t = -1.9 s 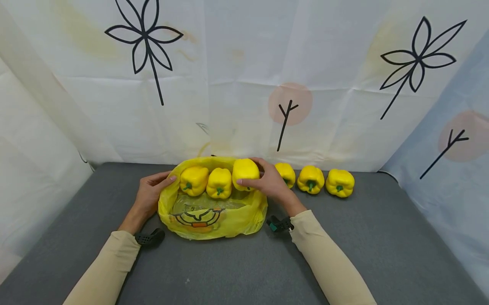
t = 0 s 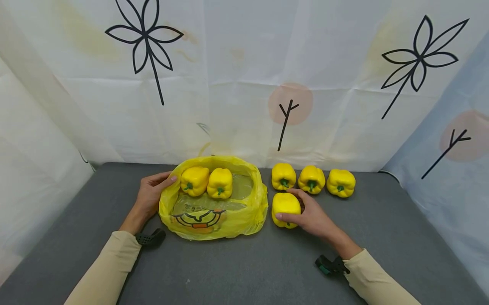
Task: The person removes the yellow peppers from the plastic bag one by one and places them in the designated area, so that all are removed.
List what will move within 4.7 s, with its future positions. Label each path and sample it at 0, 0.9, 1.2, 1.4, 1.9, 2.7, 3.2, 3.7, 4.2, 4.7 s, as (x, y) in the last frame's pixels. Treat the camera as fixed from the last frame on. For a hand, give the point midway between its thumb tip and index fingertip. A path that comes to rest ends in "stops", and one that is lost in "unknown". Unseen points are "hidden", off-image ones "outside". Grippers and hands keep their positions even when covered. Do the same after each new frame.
right hand: (282, 202) (286, 196) (292, 190) (294, 187) (295, 177) (249, 159) (232, 164) (221, 171) (218, 177) (221, 172)

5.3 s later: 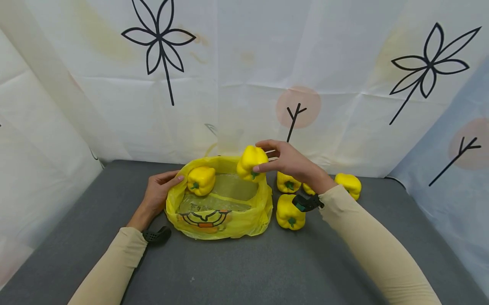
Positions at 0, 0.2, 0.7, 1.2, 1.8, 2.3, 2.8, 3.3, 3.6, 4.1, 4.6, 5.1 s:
yellow bell pepper: (252, 164) (270, 164) (312, 180) (328, 204) (325, 212) (324, 214) (323, 213) (324, 213) (324, 212) stops
right hand: (254, 157) (271, 158) (315, 174) (332, 196) (328, 205) (326, 206) (326, 204) (326, 203) (326, 203) (327, 204) (330, 200) (328, 189)

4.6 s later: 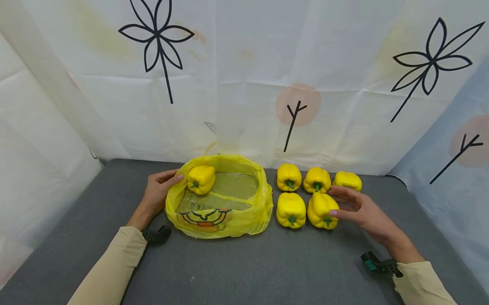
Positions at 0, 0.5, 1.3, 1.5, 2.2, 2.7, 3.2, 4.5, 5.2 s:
yellow bell pepper: (201, 180) (201, 180) (201, 180) (201, 180) (201, 180) (201, 180) (201, 180) (207, 173) (236, 170)
right hand: (331, 199) (328, 188) (267, 166) (252, 163) (209, 161) (199, 169) (198, 172) (206, 169) (235, 166)

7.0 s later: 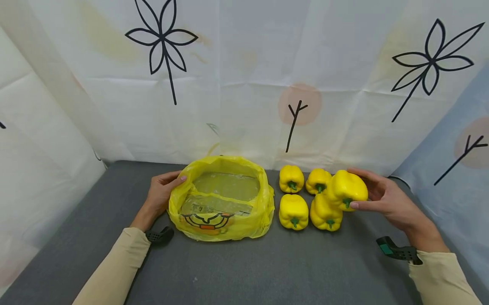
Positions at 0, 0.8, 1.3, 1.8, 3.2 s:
yellow bell pepper: (347, 191) (364, 206) (363, 213) stops
right hand: (350, 187) (366, 200) (364, 207) (363, 210) (362, 205)

